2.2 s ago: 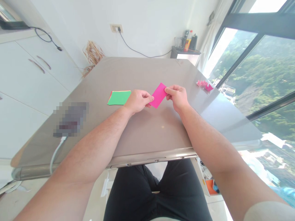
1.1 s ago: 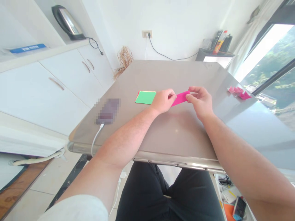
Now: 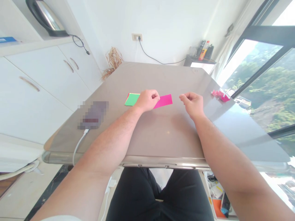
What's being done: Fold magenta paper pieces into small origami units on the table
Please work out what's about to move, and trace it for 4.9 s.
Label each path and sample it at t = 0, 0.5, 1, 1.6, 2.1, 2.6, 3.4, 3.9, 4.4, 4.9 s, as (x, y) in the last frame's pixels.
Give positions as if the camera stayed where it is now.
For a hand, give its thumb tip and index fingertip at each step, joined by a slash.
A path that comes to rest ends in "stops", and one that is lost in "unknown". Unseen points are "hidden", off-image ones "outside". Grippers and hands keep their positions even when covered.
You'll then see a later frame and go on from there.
magenta paper sheet: (162, 101) (169, 106) (169, 108) (178, 100) (168, 109) (170, 108) (165, 107) (166, 108) (164, 108) (163, 108)
left hand: (158, 99)/(158, 101) (165, 103)/(166, 106) (166, 103)/(167, 106) (156, 97)/(157, 100) (169, 105)/(168, 108) (167, 104)/(167, 107) (166, 101)/(165, 104) (164, 103)/(165, 105) (164, 102)/(164, 104) (167, 101)/(165, 103)
right hand: (181, 96)/(181, 98) (173, 102)/(173, 104) (171, 103)/(172, 106) (183, 97)/(184, 100) (171, 103)/(173, 107) (172, 104)/(172, 105) (171, 103)/(167, 99) (171, 102)/(167, 99) (170, 105)/(166, 102) (169, 105)/(167, 102)

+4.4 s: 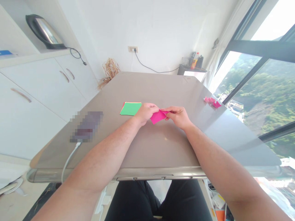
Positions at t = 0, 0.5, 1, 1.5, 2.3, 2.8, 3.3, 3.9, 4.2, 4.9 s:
right hand: (165, 114)/(161, 111) (163, 114)/(162, 111) (162, 115)/(163, 112) (162, 115)/(163, 111) (162, 114)/(162, 110) (162, 114)/(162, 111) (163, 114)/(163, 113) (163, 115)/(166, 116) (164, 115)/(166, 117) (163, 117)/(164, 119)

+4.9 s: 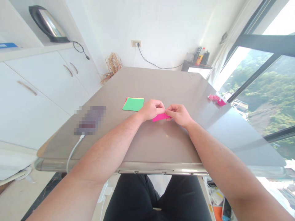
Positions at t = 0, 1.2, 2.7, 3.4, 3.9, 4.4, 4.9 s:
magenta paper sheet: (161, 117) (158, 116) (158, 112) (160, 116) (160, 117) (158, 113) (168, 114)
right hand: (166, 113)/(167, 115) (162, 115)/(166, 118) (164, 113)/(171, 117) (167, 114)/(169, 116) (167, 114)/(169, 116) (166, 110)/(170, 115) (171, 103)/(170, 102)

